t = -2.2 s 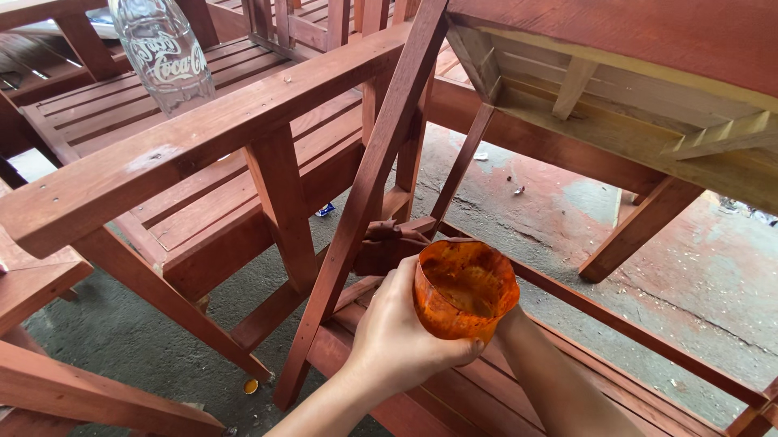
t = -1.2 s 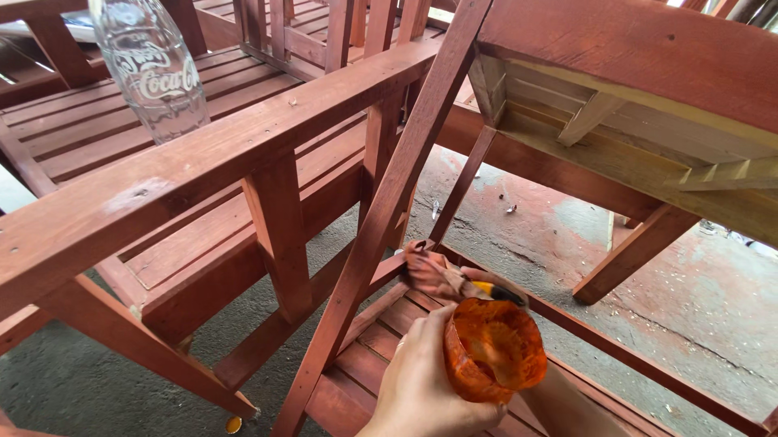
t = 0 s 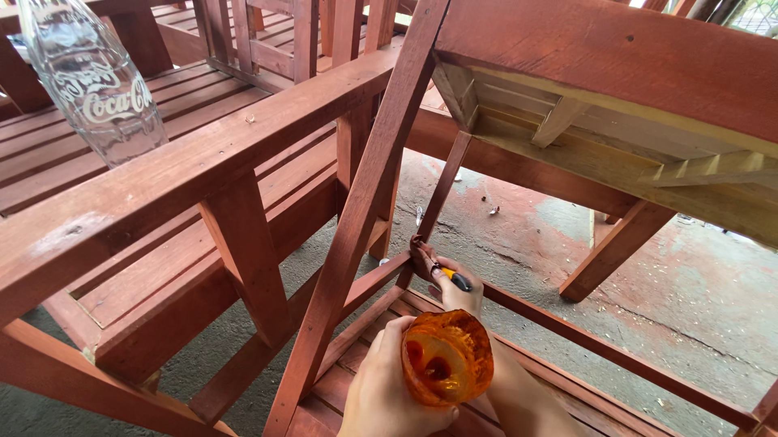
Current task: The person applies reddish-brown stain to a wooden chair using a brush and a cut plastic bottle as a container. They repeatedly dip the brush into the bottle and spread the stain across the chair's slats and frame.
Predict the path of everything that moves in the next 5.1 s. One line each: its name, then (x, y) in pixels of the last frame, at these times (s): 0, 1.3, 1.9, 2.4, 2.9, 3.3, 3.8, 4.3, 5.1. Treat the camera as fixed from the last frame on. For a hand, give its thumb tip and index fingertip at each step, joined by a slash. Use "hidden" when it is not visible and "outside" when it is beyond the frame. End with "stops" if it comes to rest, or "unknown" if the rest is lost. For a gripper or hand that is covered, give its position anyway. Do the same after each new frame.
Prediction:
orange-stained cut plastic bottle: (446, 357) (464, 394) (459, 412) (438, 431) outside outside outside outside outside
cloth-wrapped brush with yellow and black handle: (440, 267) (441, 286) (446, 268) (427, 296) (381, 341) (404, 362) (491, 291) outside outside
left hand: (452, 407)/(413, 313) outside/(429, 339) outside/(417, 351) outside/(402, 372) outside/(472, 407) outside outside/(603, 436) outside/(559, 389) outside
right hand: (444, 265)/(446, 254) (467, 289)/(458, 270) (444, 261)/(447, 250) (431, 300)/(425, 282) (458, 376)/(443, 354) (503, 379)/(490, 356) (535, 339)/(525, 324) outside outside

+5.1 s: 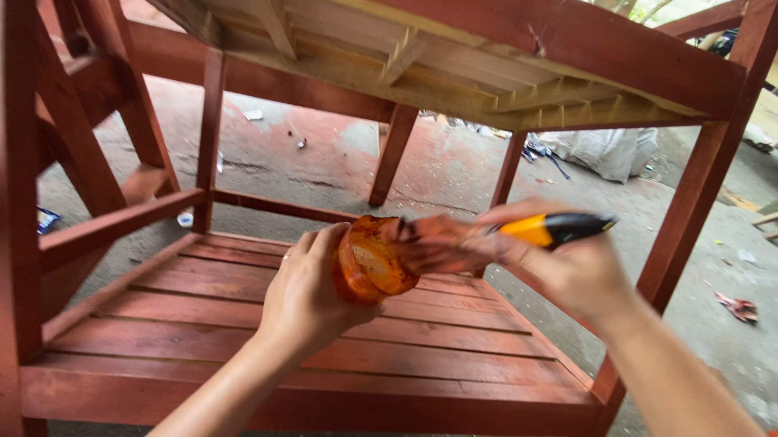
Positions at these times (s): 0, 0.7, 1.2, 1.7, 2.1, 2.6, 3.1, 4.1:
orange-stained cut plastic bottle: (373, 260) (374, 302) (375, 321) (388, 329) (445, 318) (442, 287) (424, 282) (400, 271)
cloth-wrapped brush with yellow and black handle: (492, 239) (541, 298) (515, 309) (523, 318) (503, 289) (485, 265) (483, 291) hidden
left hand: (373, 312)/(349, 219) (370, 345)/(351, 266) (370, 366)/(353, 285) (383, 375)/(365, 294) (456, 363)/(434, 300) (452, 320)/(418, 265) (432, 317)/(399, 265) (406, 306)/(374, 256)
right hand: (500, 244)/(490, 224) (523, 298)/(527, 293) (506, 308)/(504, 302) (505, 312)/(506, 307) (495, 288)/(498, 278) (473, 266)/(477, 259) (472, 283)/(472, 276) (420, 261)/(419, 257)

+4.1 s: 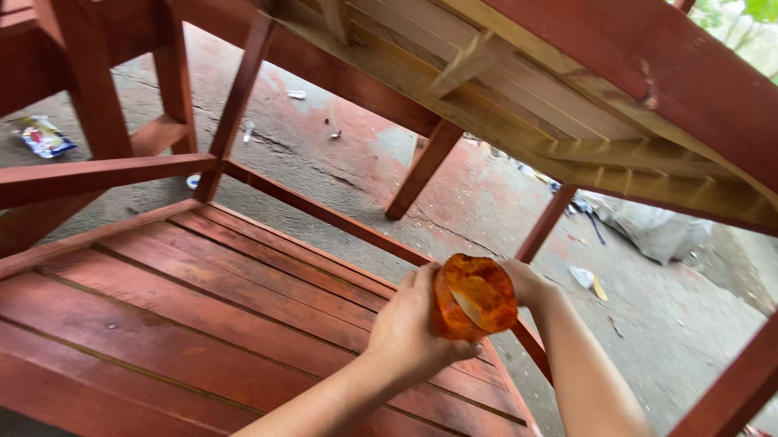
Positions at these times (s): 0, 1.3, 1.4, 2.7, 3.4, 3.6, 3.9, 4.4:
orange-stained cut plastic bottle: (474, 297) (435, 316) (431, 316) (150, 305) (136, 341) (143, 332) (139, 281) outside
cloth-wrapped brush with yellow and black handle: hidden (498, 300) (497, 306) (353, 404) outside outside outside outside
left hand: (474, 352)/(436, 265) (436, 370)/(402, 282) (434, 372)/(400, 284) (120, 378)/(138, 263) (99, 421)/(130, 289) (117, 402)/(133, 281) (109, 359)/(130, 221) outside
right hand: (477, 286)/(474, 281) (486, 299)/(482, 293) (486, 308)/(478, 298) (351, 380)/(375, 385) (342, 435)/outside outside outside outside

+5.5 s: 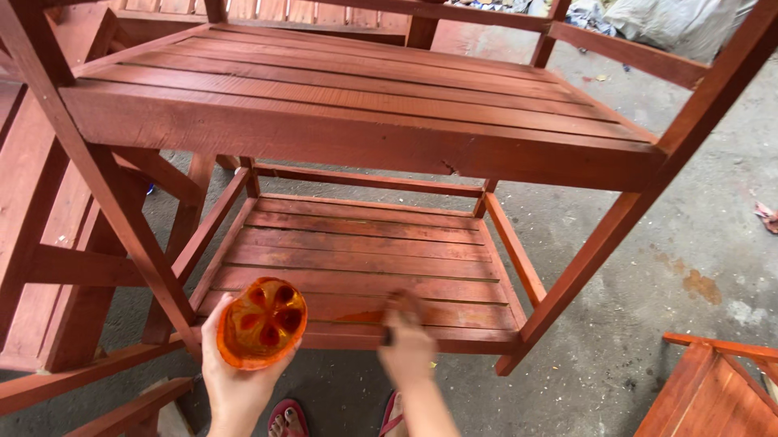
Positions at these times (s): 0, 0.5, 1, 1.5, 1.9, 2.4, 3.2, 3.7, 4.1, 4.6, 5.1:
orange-stained cut plastic bottle: (260, 323) (204, 327) (122, 342) (107, 344) (72, 352) (79, 349) (75, 348) (71, 348) (75, 346) (102, 354) (186, 348)
cloth-wrapped brush with yellow and black handle: (399, 316) (454, 310) (233, 296) (293, 296) (219, 276) (198, 282) (241, 309) (172, 305) (312, 291) (230, 288) (451, 310)
left hand: (296, 343)/(230, 299) (241, 346)/(170, 306) (168, 358)/(83, 326) (148, 355)/(65, 325) (120, 363)/(32, 334) (125, 360)/(39, 332) (122, 358)/(35, 332) (123, 357)/(39, 335) (125, 357)/(42, 335) (149, 368)/(70, 342) (227, 364)/(154, 329)
right hand: (390, 329)/(390, 302) (452, 301)/(458, 296) (220, 297)/(226, 284) (283, 304)/(288, 294) (209, 276)/(212, 266) (191, 273)/(195, 266) (232, 302)/(242, 298) (164, 300)/(169, 292) (303, 295)/(309, 282) (227, 278)/(239, 273) (439, 320)/(445, 306)

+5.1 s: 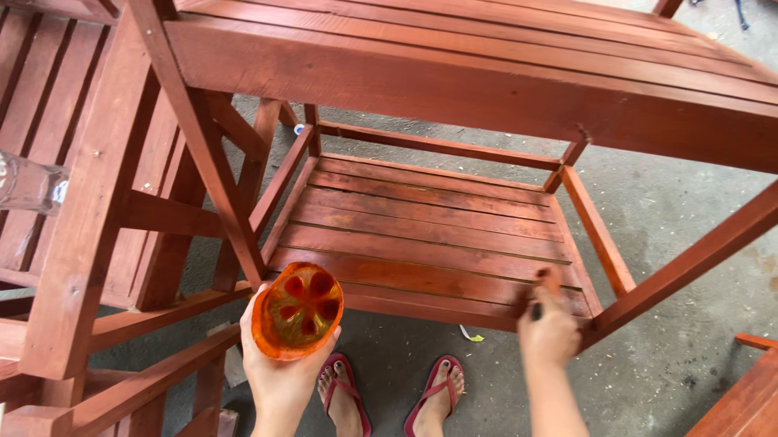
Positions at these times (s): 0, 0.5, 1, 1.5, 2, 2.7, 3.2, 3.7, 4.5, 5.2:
orange-stained cut plastic bottle: (297, 311) (361, 314) (454, 318) (497, 323) (491, 324) (251, 306) (179, 277) (103, 291) (83, 288) (63, 271)
cloth-wrapped brush with yellow and black handle: (542, 295) (482, 312) (488, 328) (570, 338) (559, 322) (388, 296) (393, 290) (243, 294) (246, 208) (238, 198)
left hand: (335, 331)/(267, 290) (401, 338)/(335, 293) (490, 347)/(422, 294) (532, 352)/(463, 294) (525, 349)/(459, 292) (289, 332)/(212, 272) (216, 302)/(136, 245) (150, 315)/(62, 266) (134, 308)/(50, 261) (121, 295)/(28, 248)
right hand: (528, 304)/(535, 289) (486, 313)/(488, 306) (479, 356)/(484, 328) (561, 371)/(572, 326) (565, 342)/(569, 318) (372, 325)/(372, 291) (393, 295)/(392, 271) (239, 318)/(229, 292) (249, 201)/(254, 193) (248, 211)/(255, 200)

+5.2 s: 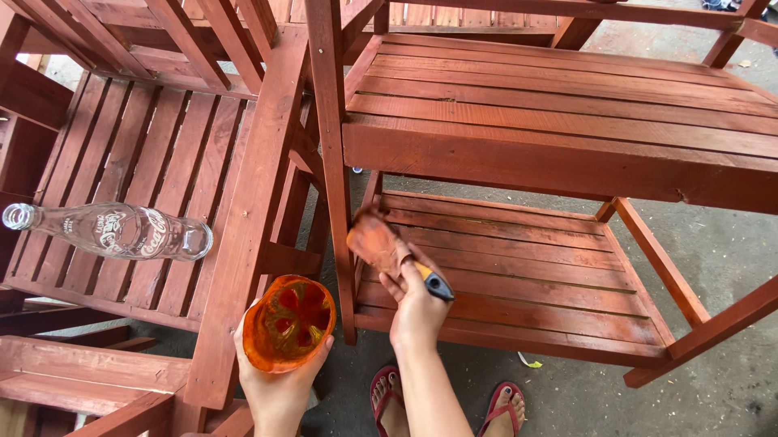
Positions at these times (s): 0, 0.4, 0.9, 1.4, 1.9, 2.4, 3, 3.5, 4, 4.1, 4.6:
orange-stained cut plastic bottle: (288, 323) (287, 327) (287, 324) (311, 342) outside outside outside outside hidden hidden hidden
cloth-wrapped brush with yellow and black handle: (397, 254) (382, 302) (382, 247) (457, 313) outside outside outside outside outside outside outside
reddish-brown three-tier wooden rack: (559, 107) (559, 107) (559, 107) (559, 107) (559, 107) (559, 107) (559, 107) (532, 86) (545, 98) (549, 106) (536, 179)
left hand: (330, 342)/(263, 305) (328, 345)/(260, 308) (327, 341)/(256, 303) (350, 372)/(270, 320) outside/(292, 426) outside/(502, 402) outside outside unknown
right hand: (410, 265)/(409, 254) (379, 298)/(381, 292) (401, 260)/(391, 247) (471, 317)/(471, 302) outside outside outside outside outside outside unknown

